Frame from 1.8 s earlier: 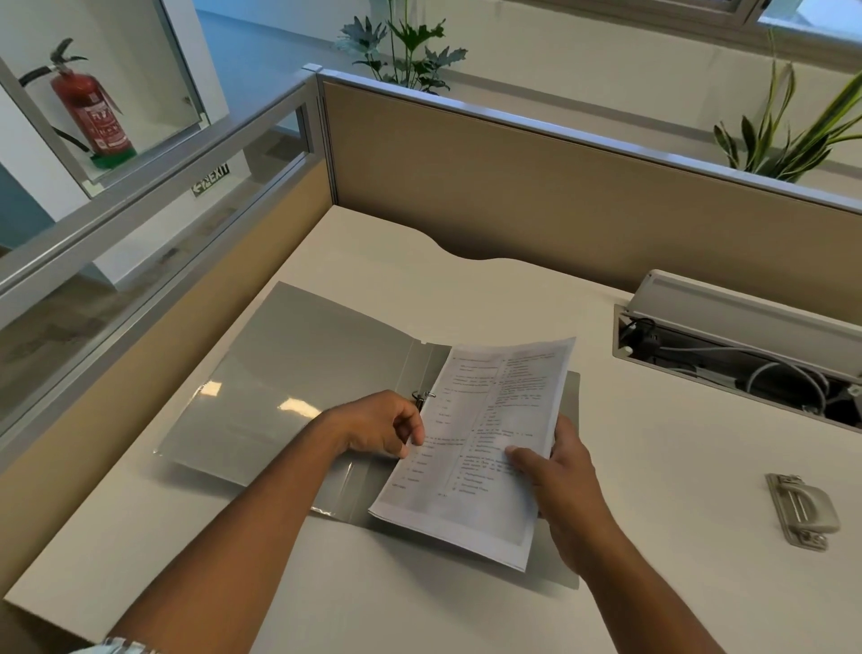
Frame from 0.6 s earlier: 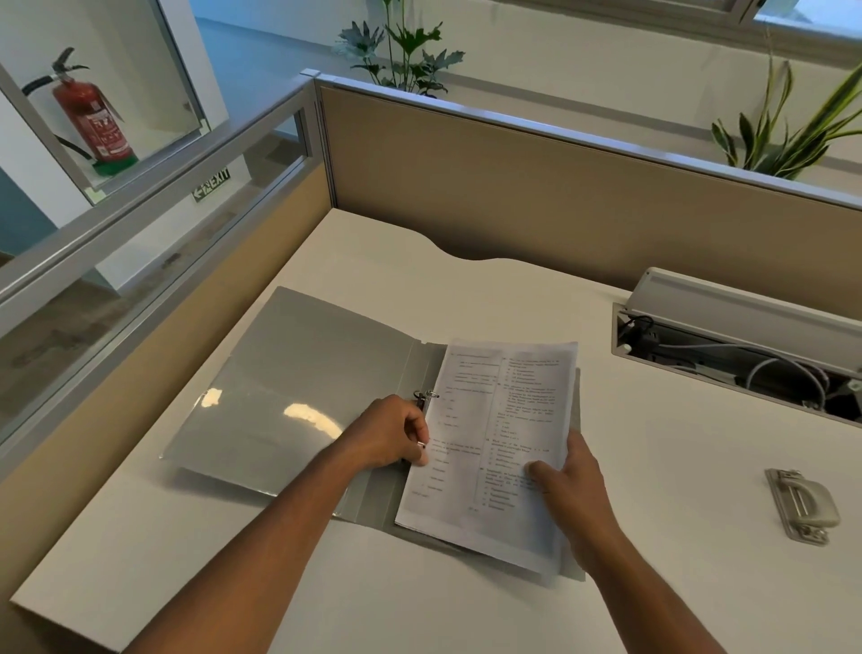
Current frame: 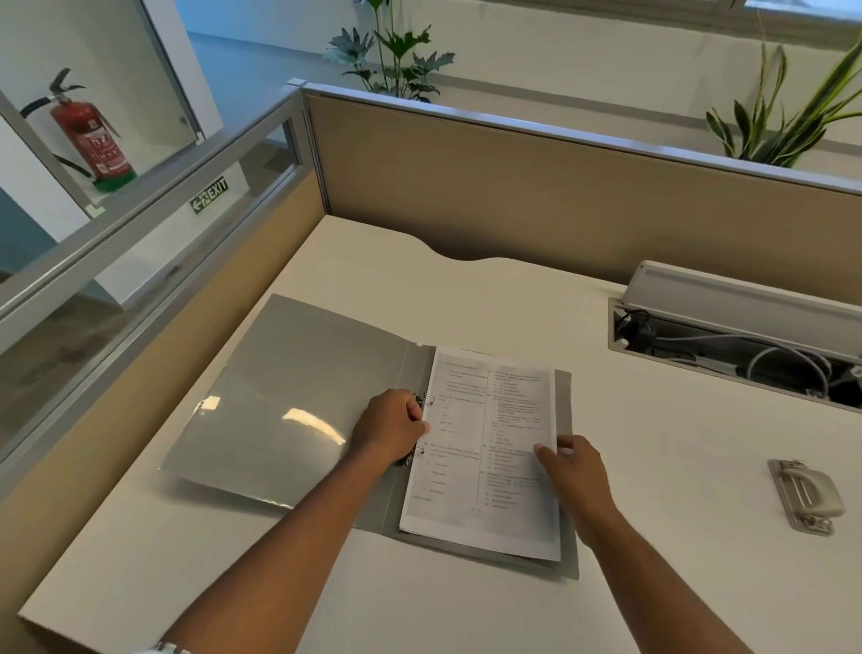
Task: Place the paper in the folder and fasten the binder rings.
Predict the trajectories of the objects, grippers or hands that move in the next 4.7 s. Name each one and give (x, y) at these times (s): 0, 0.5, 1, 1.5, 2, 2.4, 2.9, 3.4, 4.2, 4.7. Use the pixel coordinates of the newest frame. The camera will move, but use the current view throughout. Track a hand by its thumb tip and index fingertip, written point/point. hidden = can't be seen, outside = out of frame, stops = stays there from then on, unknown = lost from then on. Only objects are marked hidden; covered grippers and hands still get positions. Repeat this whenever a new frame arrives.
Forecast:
left hand: (425, 426)/(418, 423) (425, 424)/(416, 420) (391, 445)/(401, 447) (401, 446)/(410, 449) (406, 430)/(406, 431) (409, 432)/(398, 433) (420, 426)/(406, 433) (439, 431)/(425, 426) (427, 425)/(423, 426) (387, 390)/(387, 384)
right hand: (539, 443)/(549, 437) (447, 450)/(450, 431) (428, 446)/(422, 448) (425, 445)/(420, 452) (421, 450)/(419, 452) (419, 464)/(436, 428) (420, 466)/(438, 427) (420, 466)/(442, 421) (416, 472)/(432, 422) (418, 474)/(434, 423)

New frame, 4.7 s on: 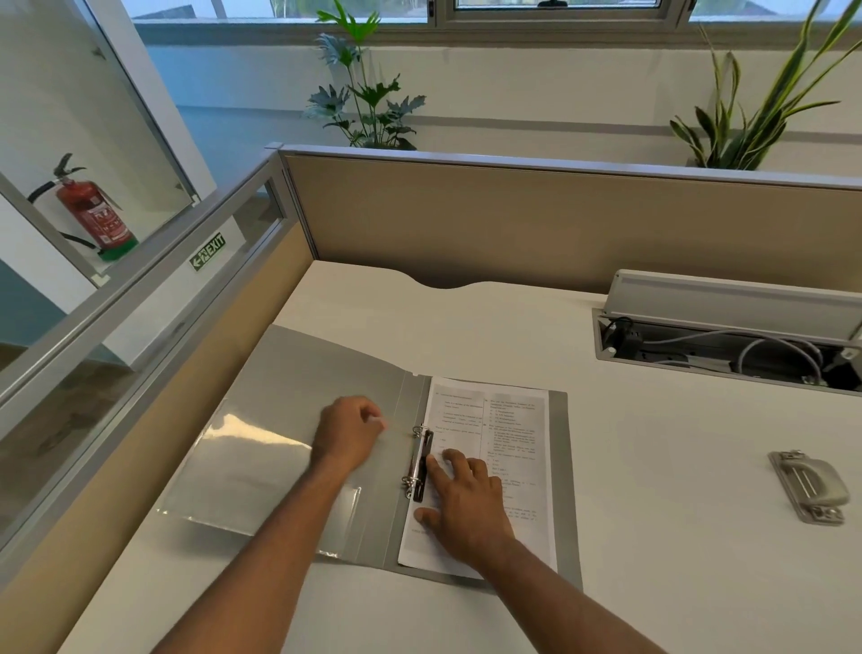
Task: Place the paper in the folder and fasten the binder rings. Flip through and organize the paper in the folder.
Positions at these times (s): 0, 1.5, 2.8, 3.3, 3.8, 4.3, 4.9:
gray ring binder: (388, 461) (388, 461) (446, 483) stops
stack of printed paper: (482, 472) (482, 472) (482, 472) (537, 481) (541, 486) stops
left hand: (381, 424)/(381, 418) (432, 460)/(436, 413) (485, 524)/(490, 461) (486, 521)/(492, 458) (518, 481)/(516, 471) (560, 483)/(569, 474) (528, 448)/(513, 468)
right hand: (418, 504)/(430, 451) (491, 509)/(515, 467) (554, 579)/(617, 585) (537, 565)/(595, 539) (596, 518)/(610, 516) (566, 526)/(590, 550) (592, 504)/(608, 485)

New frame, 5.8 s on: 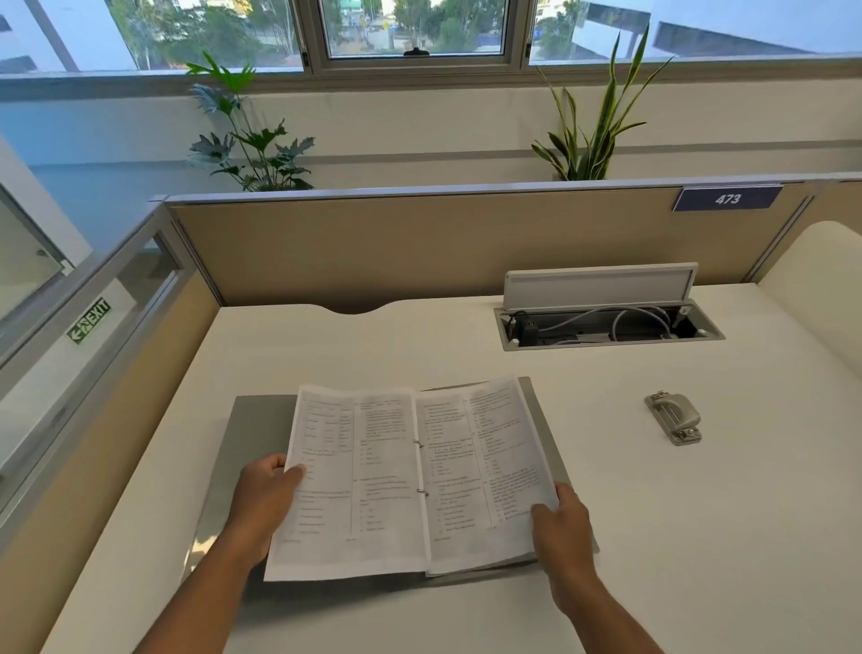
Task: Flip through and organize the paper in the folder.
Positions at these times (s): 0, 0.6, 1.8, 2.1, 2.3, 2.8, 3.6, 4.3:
stack of printed paper: (422, 479) (415, 479) (416, 487) (416, 487) (415, 486) (414, 486) (412, 484) (342, 487)
left hand: (304, 467)/(308, 470) (292, 483)/(311, 455) (292, 473)/(294, 458) (292, 475)/(291, 454) (290, 475)/(296, 460) (291, 483)/(295, 469) (292, 480)/(296, 467) (268, 450)/(302, 461)
right hand: (544, 513)/(534, 492) (480, 469)/(473, 438) (494, 530)/(576, 513) (499, 533)/(573, 520) (501, 529)/(564, 509) (494, 548)/(548, 518) (504, 509)/(509, 523) (317, 579)/(322, 548)

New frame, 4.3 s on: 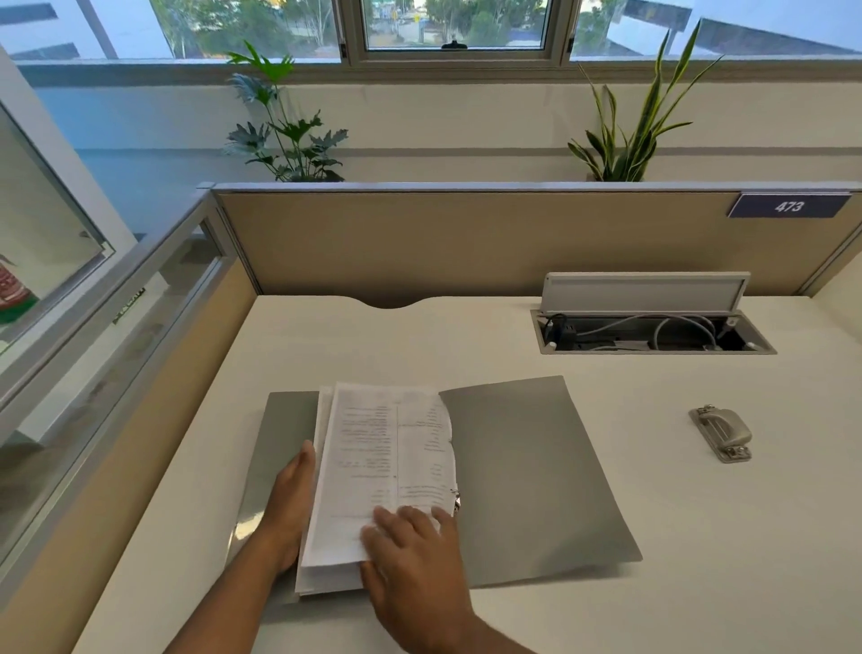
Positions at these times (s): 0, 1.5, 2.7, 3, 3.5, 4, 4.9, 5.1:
stack of printed paper: (381, 483) (470, 451) (520, 476) stops
left hand: (311, 441)/(341, 454) (411, 418)/(426, 434) (451, 474)/(439, 486) (451, 480)/(440, 486) (457, 480)/(439, 479) (455, 476)/(440, 480) (456, 473)/(454, 473) (455, 474)/(456, 475)
right hand: (360, 574)/(364, 543) (509, 442)/(507, 458) (475, 484)/(469, 453) (474, 496)/(467, 476) (472, 495)/(465, 476) (473, 497)/(466, 479) (477, 498)/(467, 458) (480, 499)/(462, 466)

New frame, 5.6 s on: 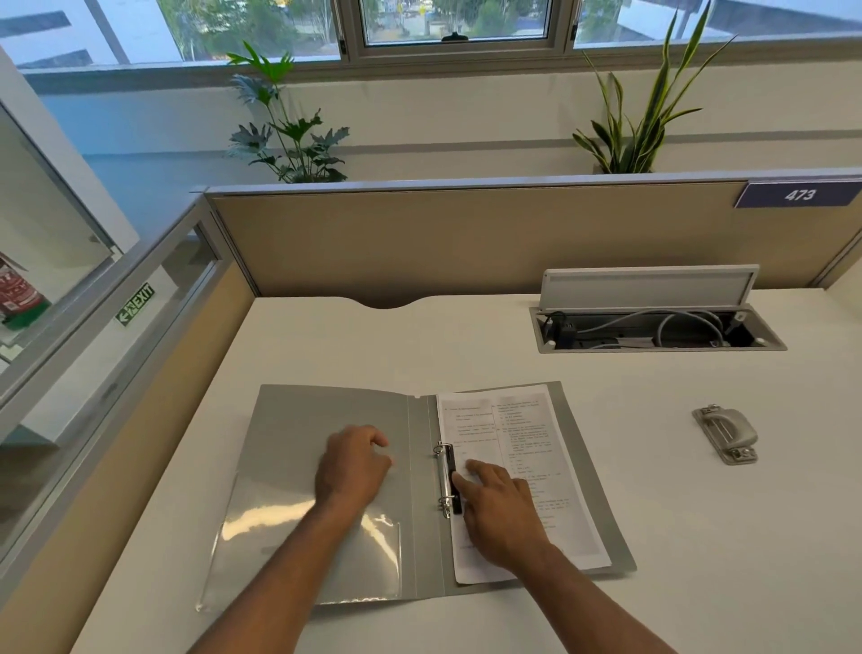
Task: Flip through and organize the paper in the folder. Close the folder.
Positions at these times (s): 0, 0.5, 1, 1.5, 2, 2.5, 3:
gray ring binder: (420, 488) (419, 490) (428, 485) (467, 488) (509, 473) (514, 479) (513, 487)
left hand: (387, 458)/(389, 447) (257, 445)/(259, 444) (309, 369)/(321, 378) (404, 398)/(408, 375) (452, 464)/(425, 432) (459, 478)/(429, 458) (465, 485)/(438, 435)
right hand: (468, 501)/(454, 472) (467, 501)/(453, 473) (467, 497)/(454, 471) (455, 400)/(455, 385) (545, 423)/(556, 372) (575, 481)/(588, 451) (548, 506)/(561, 478)

